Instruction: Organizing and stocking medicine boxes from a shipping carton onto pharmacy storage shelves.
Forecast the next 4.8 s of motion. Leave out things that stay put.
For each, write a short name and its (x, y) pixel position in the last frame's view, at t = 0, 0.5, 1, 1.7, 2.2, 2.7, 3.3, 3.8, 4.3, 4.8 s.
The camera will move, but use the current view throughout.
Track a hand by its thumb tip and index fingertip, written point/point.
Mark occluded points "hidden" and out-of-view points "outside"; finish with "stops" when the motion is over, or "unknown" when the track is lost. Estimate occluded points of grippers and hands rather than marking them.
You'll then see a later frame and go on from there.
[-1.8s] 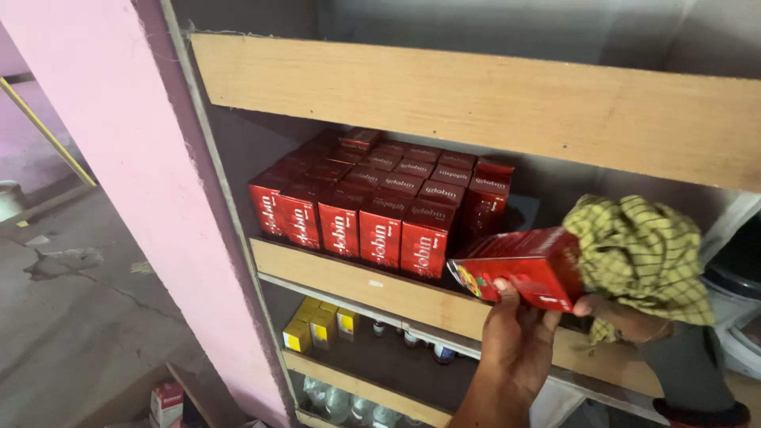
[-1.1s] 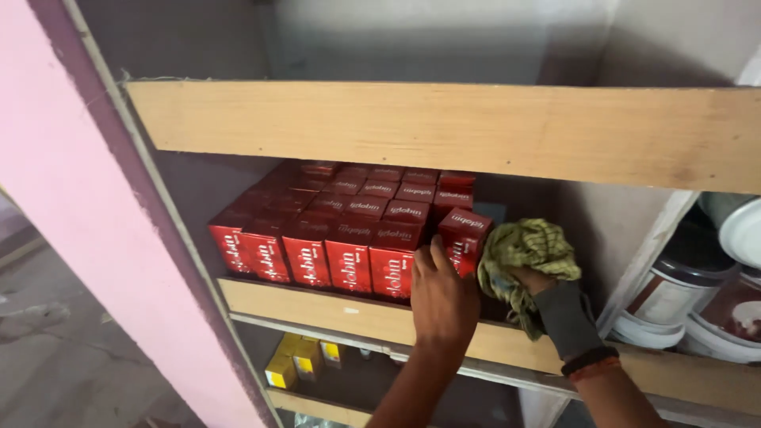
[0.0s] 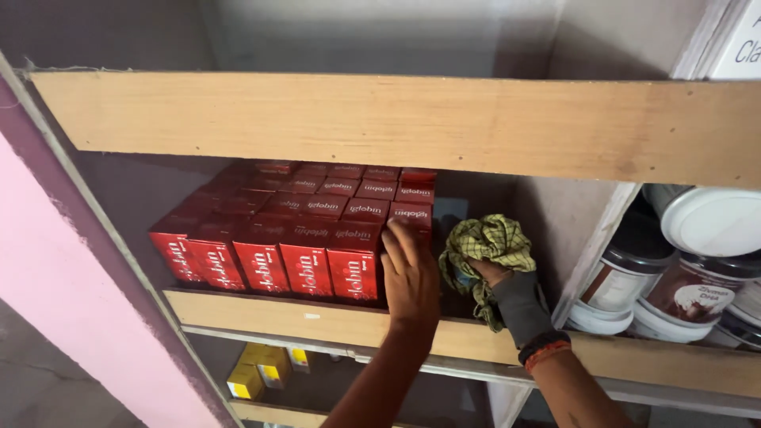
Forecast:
yellow checkered cloth: (486, 252) (484, 257) (489, 256) (475, 277) outside outside outside outside outside outside
red Iglobin syrup box: (411, 226) (409, 227) (412, 229) (408, 242) hidden hidden hidden hidden hidden hidden
left hand: (419, 255)/(404, 222) (419, 251)/(414, 221) (423, 251)/(416, 221) outside outside outside outside outside outside outside
right hand: (471, 258)/(474, 243) (473, 264)/(473, 248) (467, 266)/(470, 245) (454, 295)/(468, 260) outside outside outside outside outside outside

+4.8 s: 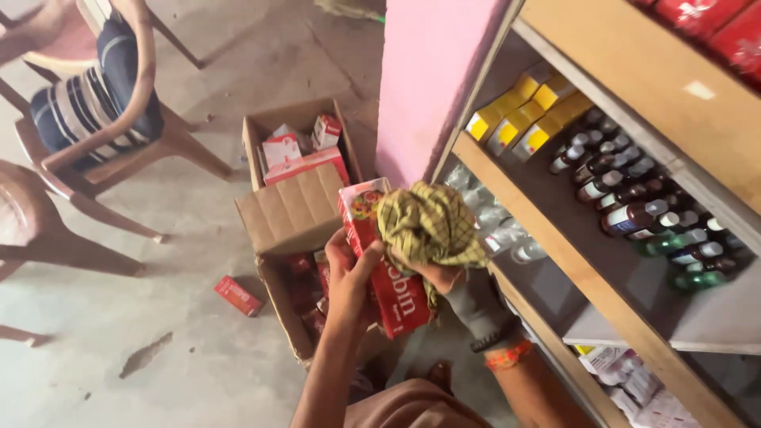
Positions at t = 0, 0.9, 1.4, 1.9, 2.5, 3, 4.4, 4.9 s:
yellow checkered cloth: (430, 226) (501, 225) (497, 209) (484, 249) (490, 226) (493, 237) (621, 273) outside
red Iglobin syrup box: (385, 258) (420, 240) (435, 243) (412, 228) (433, 244) (424, 237) (509, 208) outside
left hand: (375, 245)/(354, 224) (393, 219)/(419, 213) (451, 237)/(445, 220) (396, 198)/(411, 191) (407, 209)/(427, 220) (393, 206)/(429, 213) (489, 194)/(510, 184) outside
right hand: (410, 264)/(406, 234) (477, 236)/(486, 197) (466, 223)/(471, 199) (464, 261)/(473, 223) (461, 241)/(473, 209) (477, 265)/(468, 242) (586, 287)/(612, 258) outside

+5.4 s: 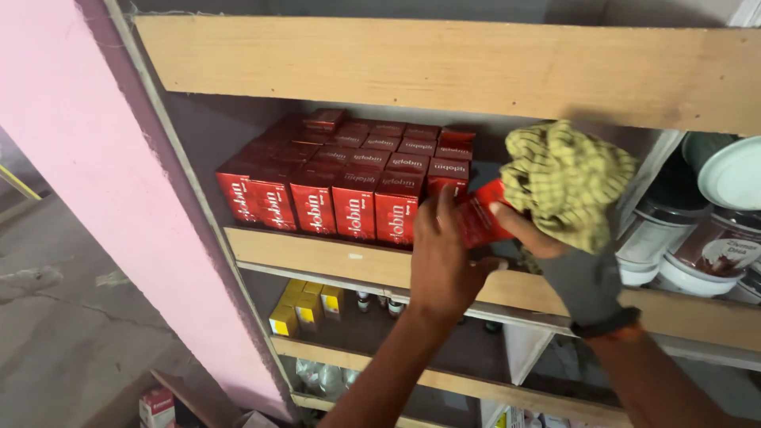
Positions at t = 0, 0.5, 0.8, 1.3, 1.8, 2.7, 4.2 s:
yellow checkered cloth: (566, 182) (508, 187) (488, 213) (483, 224) (478, 228) (487, 257) outside
red Iglobin syrup box: (478, 216) (451, 223) (441, 221) (436, 217) (435, 213) (439, 190) hidden
left hand: (500, 260)/(450, 184) (446, 242)/(444, 182) (437, 223)/(452, 191) (438, 234)/(425, 189) (434, 232)/(422, 187) (317, 413)/(292, 396) outside
right hand: (497, 215)/(516, 177) (469, 209)/(478, 184) (457, 241)/(462, 217) (462, 253)/(464, 235) (468, 245)/(460, 227) (447, 309)/(452, 284) outside

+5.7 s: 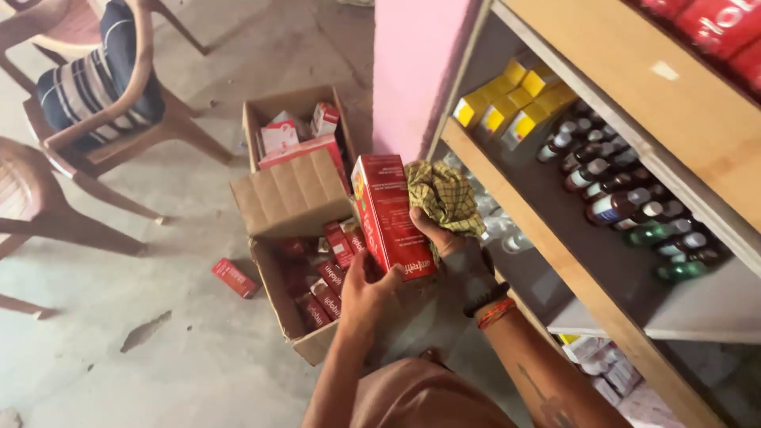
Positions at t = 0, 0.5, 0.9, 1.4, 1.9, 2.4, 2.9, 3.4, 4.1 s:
yellow checkered cloth: (444, 199) (475, 181) (462, 179) (459, 194) (517, 146) (490, 232) (462, 245) (486, 188) (462, 205)
red Iglobin syrup box: (392, 219) (403, 185) (397, 168) (398, 160) (436, 215) (430, 206) (364, 170) (414, 202) (396, 182)
left hand: (396, 264)/(382, 246) (397, 243)/(382, 191) (386, 203)/(380, 172) (389, 199)/(383, 164) (421, 255)/(403, 195) (312, 217)/(346, 193) (384, 200)/(356, 174) (379, 185)/(409, 178) (379, 174)/(390, 154)
right hand: (421, 209)/(419, 193) (437, 201)/(445, 164) (415, 217)/(443, 168) (416, 221)/(439, 181) (486, 152)/(493, 127) (506, 185)/(479, 174) (453, 237)/(439, 230) (433, 210)/(459, 170) (449, 232)/(450, 213)

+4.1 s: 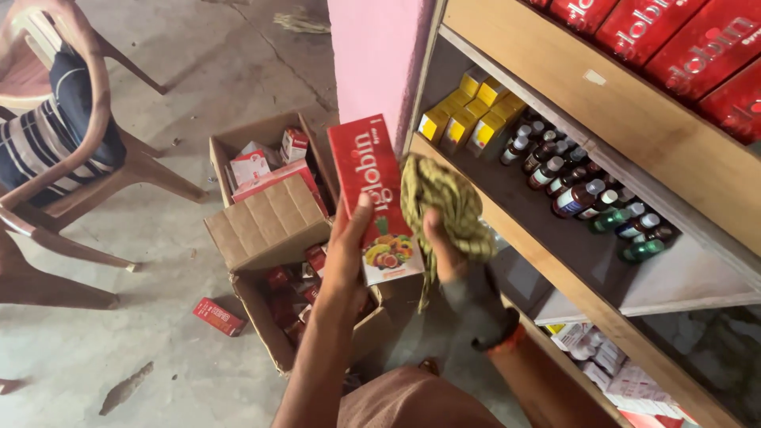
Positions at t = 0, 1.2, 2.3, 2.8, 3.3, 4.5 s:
yellow checkered cloth: (442, 212) (485, 179) outside outside outside (754, 168)
red Iglobin syrup box: (376, 200) (423, 196) outside outside outside outside
left hand: (359, 195)/(366, 173) (428, 200)/(414, 192) outside outside outside outside
right hand: (433, 239)/(432, 220) (455, 194)/(457, 169) outside outside outside outside/(757, 179)

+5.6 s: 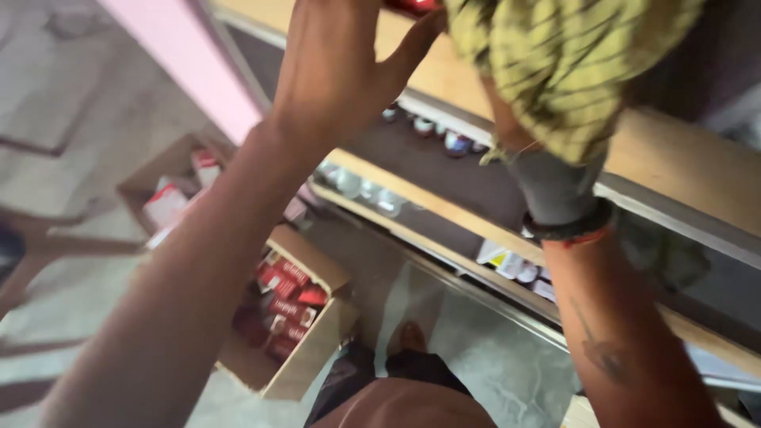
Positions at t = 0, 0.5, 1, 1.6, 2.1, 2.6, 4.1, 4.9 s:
yellow checkered cloth: (565, 65) (312, 181) (296, 265) (296, 273) (293, 274) (264, 278) (216, 220) (234, 223)
red Iglobin syrup box: hidden hidden (254, 262) (280, 254) (272, 268) (243, 291) (160, 288) (200, 300)
right hand: (491, 75)/(516, 30) (328, 189)/(309, 177) (287, 277)/(288, 264) (287, 282)/(290, 271) (284, 282)/(286, 272) (256, 298)/(257, 280) (213, 242)/(200, 217) (255, 282)/(211, 243)

